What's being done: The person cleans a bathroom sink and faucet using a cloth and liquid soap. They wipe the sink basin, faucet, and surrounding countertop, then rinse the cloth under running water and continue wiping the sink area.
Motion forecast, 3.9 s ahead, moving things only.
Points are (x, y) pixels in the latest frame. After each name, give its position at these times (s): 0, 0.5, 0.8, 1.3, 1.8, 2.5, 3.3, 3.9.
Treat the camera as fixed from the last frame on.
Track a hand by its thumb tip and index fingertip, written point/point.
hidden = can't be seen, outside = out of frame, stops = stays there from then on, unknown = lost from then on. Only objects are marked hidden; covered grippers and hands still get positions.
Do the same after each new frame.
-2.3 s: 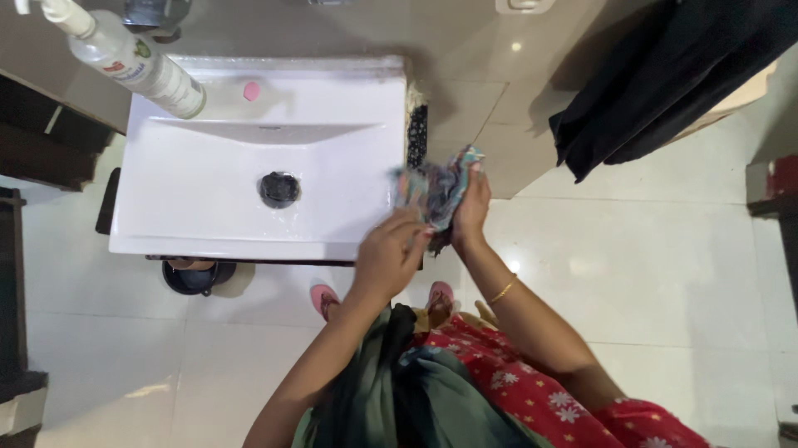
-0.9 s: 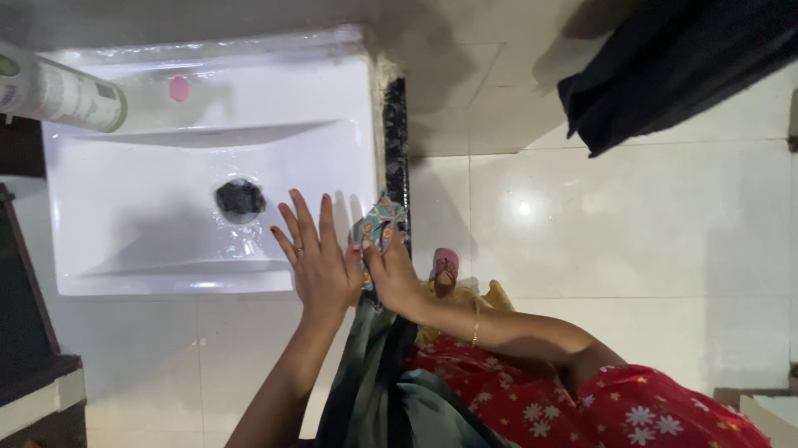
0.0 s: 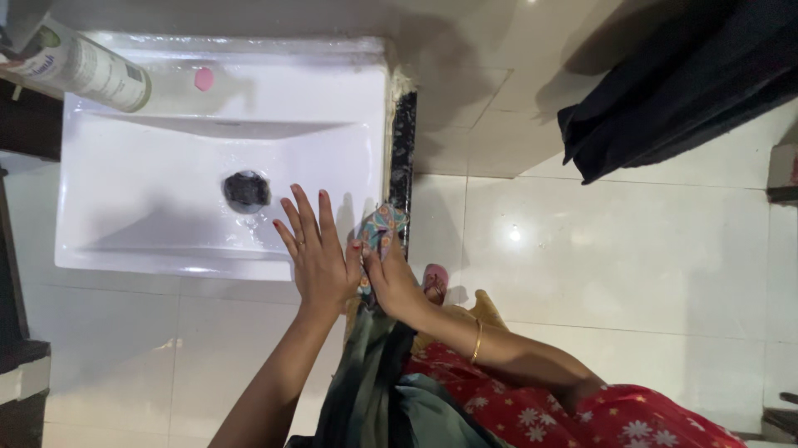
patterned teal cloth: (383, 229) (399, 94) (385, 188) (389, 168) (396, 98) (391, 230) (390, 231) (369, 164)
left hand: (354, 234)/(319, 191) (364, 224)/(325, 181) (344, 213)/(310, 171) (338, 207)/(310, 168) (339, 221)/(312, 179) (346, 205)/(320, 167) (345, 211)/(321, 174) (344, 218)/(323, 179)
right hand: (369, 246)/(386, 204) (399, 92)/(391, 83) (377, 221)/(377, 193) (373, 199)/(380, 187) (382, 121)/(392, 94) (380, 257)/(382, 235) (377, 258)/(378, 242) (365, 157)/(372, 137)

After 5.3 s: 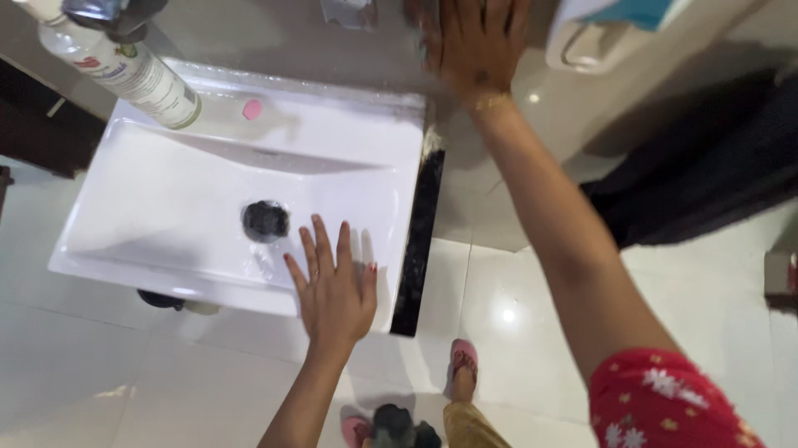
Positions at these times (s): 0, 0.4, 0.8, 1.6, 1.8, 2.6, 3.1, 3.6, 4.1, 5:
patterned teal cloth: (433, 44) (456, 65) (479, 132) (438, 218) (412, 287) (415, 246) (405, 290) (411, 264) (420, 245) (431, 206)
left hand: (372, 266)/(343, 224) (378, 258)/(346, 216) (377, 262)/(348, 219) (371, 272)/(352, 229) (366, 287)/(355, 249) (437, 336)/(431, 300) (432, 332)/(428, 295) (438, 335)/(432, 299) (441, 326)/(437, 292) (442, 337)/(442, 299)
right hand: (435, 21)/outside (436, 95)/(439, 59) (493, 148)/(477, 134) (424, 247)/(427, 232) (408, 327)/(410, 311) (394, 273)/(399, 250) (394, 295)/(397, 278) (391, 289)/(399, 267) (400, 260)/(408, 239) (424, 214)/(419, 197)

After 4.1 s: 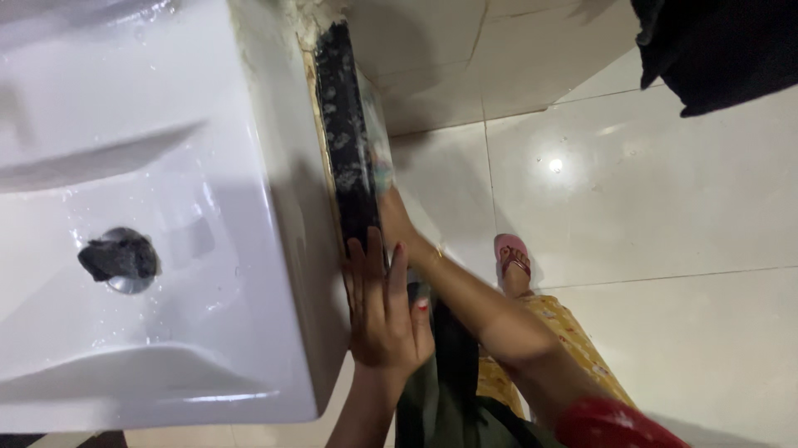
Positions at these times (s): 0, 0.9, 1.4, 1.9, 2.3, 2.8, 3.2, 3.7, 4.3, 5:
patterned teal cloth: (380, 162) (378, 97) (391, 129) (399, 250) (359, 193) (376, 143) (364, 78) (347, 209) (336, 182) (404, 241)
left hand: (418, 293)/(397, 244) (428, 301)/(409, 250) (429, 298)/(409, 247) (399, 294)/(379, 245) (389, 313)/(367, 260) (416, 299)/(401, 251) (415, 299)/(400, 252) (405, 333)/(363, 269) (383, 350)/(351, 282) (391, 324)/(372, 265)
right hand: (361, 193)/(362, 159) (372, 113)/(358, 91) (393, 131)/(384, 122) (387, 268)/(385, 238) (366, 225)/(367, 198) (362, 174)/(364, 140) (362, 105)/(354, 73) (349, 261)/(337, 232) (359, 226)/(327, 200) (401, 238)/(392, 233)

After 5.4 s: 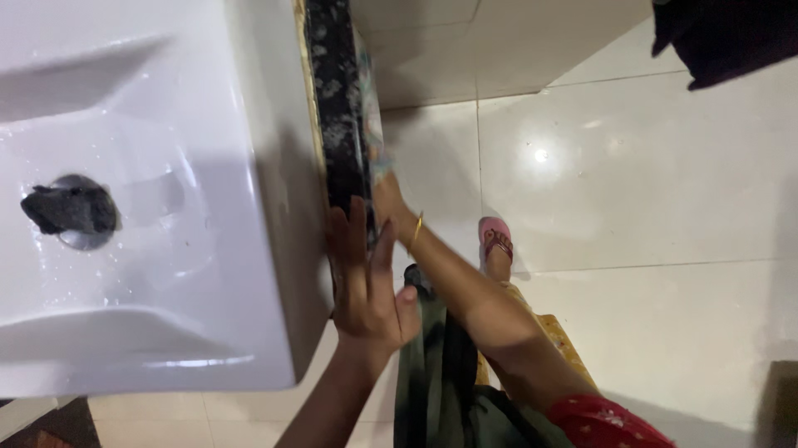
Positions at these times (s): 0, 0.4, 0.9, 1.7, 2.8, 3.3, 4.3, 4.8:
patterned teal cloth: (373, 131) (372, 59) (387, 182) (418, 299) (321, 323) (329, 325) (330, 297) (289, 241)
left hand: (406, 279)/(385, 217) (399, 277)/(382, 219) (391, 265)/(375, 209) (372, 352)/(371, 333) (318, 310)/(329, 286) (317, 314)/(324, 287) (305, 289)/(315, 272) (283, 231)/(275, 223)
right hand: (355, 172)/(353, 146) (361, 79)/(351, 56) (375, 187)/(359, 188) (416, 301)/(437, 285) outside/(261, 417) (189, 435)/(214, 373) (170, 412)/(196, 353) (187, 393)/(211, 344)

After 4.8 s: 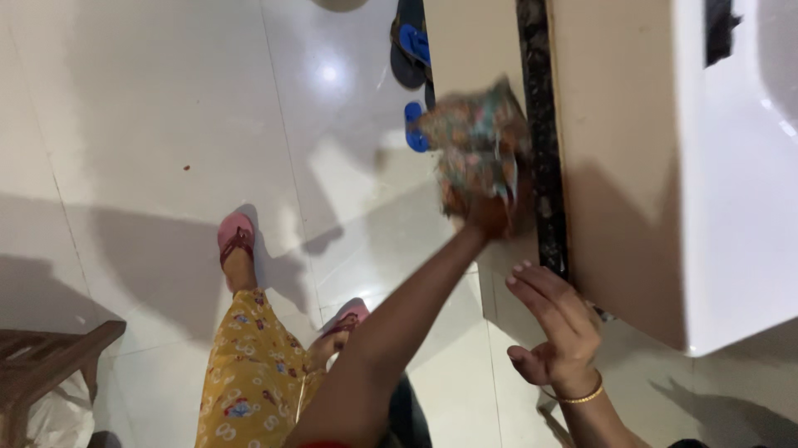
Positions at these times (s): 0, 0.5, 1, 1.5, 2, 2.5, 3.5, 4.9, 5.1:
patterned teal cloth: (475, 147) (446, 251) (454, 233) (419, 153) (444, 184) (331, 45) (474, 231) (355, 106) (351, 92)
left hand: (490, 137)/(483, 114) (482, 224)/(476, 204) (502, 294)/(504, 265) (438, 135)/(430, 113) (468, 206)/(463, 189) (376, 10)/(376, 2) (482, 240)/(501, 240) (377, 108)/(395, 100) (370, 86)/(388, 79)
right hand: (507, 339)/(512, 277) (487, 335)/(502, 286) (434, 366)/(450, 303) (440, 344)/(461, 286) (433, 364)/(444, 312) (458, 348)/(461, 300) (378, 296)/(367, 223) (442, 395)/(418, 325) (474, 408)/(454, 352)

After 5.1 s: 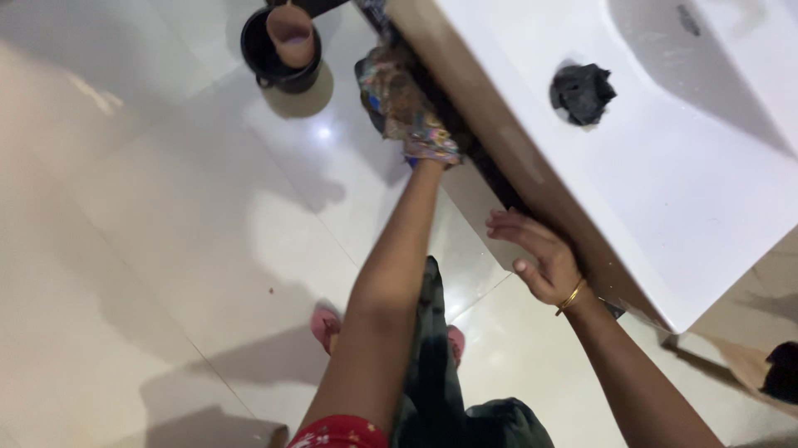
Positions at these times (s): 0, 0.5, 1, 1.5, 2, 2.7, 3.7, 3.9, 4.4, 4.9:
patterned teal cloth: (405, 106) (389, 98) (367, 47) (410, 5) outside outside outside outside outside outside
left hand: (419, 99)/(432, 95) (401, 70)/(403, 72) (408, 61)/(406, 57) (409, 42)/(420, 38) outside outside outside outside outside outside
right hand: (513, 260)/(494, 235) (520, 286)/(506, 259) (424, 221)/(419, 201) outside outside outside outside (422, 3)/outside outside outside

